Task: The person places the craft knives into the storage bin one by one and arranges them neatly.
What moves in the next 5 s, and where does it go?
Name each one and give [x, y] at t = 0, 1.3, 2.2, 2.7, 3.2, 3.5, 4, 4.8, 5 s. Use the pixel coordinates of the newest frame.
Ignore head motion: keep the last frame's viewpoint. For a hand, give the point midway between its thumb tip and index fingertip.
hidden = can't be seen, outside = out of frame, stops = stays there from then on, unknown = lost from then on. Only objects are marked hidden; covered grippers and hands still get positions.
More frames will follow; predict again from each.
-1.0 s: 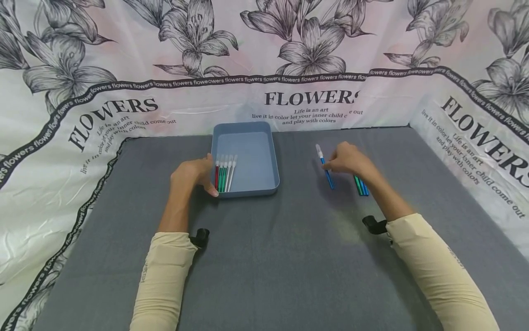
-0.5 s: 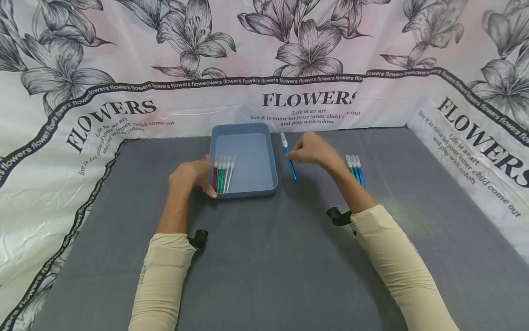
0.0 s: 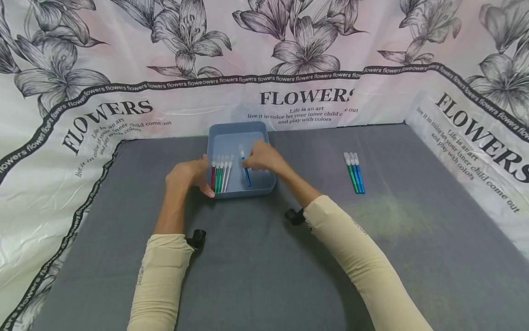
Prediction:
blue craft knife with clear cap: [246, 165] [231, 174] stops
right hand: [256, 164] [236, 178] [276, 157] [309, 160] [348, 160] [358, 170] [355, 173] stops

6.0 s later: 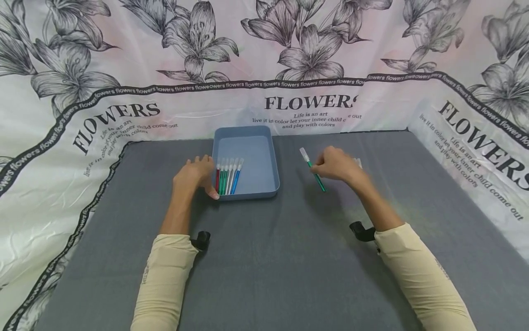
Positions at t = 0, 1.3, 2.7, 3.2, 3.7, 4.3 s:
green craft knife with clear cap: [312, 169] [251, 176] [239, 176] stops
right hand: [322, 172] [258, 174] [248, 182] [262, 176] [294, 168] [348, 163]

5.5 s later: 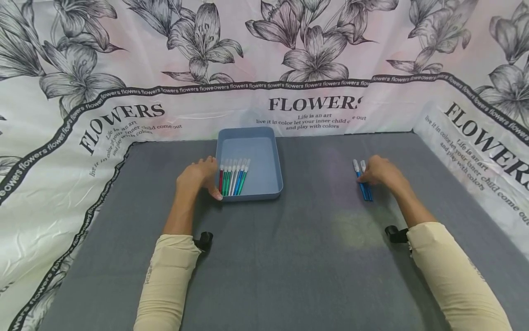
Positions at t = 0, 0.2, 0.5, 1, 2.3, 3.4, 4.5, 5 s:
blue craft knife with clear cap: [360, 180] [359, 180] [358, 180] [342, 170] [260, 170] [246, 178] [254, 179] [254, 179]
right hand: [366, 181] [365, 181] [364, 179] [351, 172] [267, 166] [257, 176] [322, 158] [370, 171]

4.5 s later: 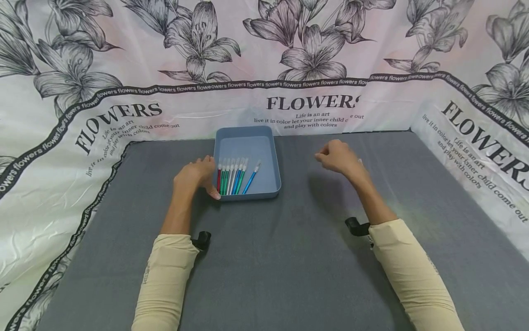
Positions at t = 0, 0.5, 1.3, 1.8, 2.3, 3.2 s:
blue craft knife with clear cap: [364, 179] [364, 179] [362, 179] [350, 170] [310, 165] [263, 173]
right hand: [320, 157] [368, 170] [369, 178] [359, 171] [320, 165] [267, 169]

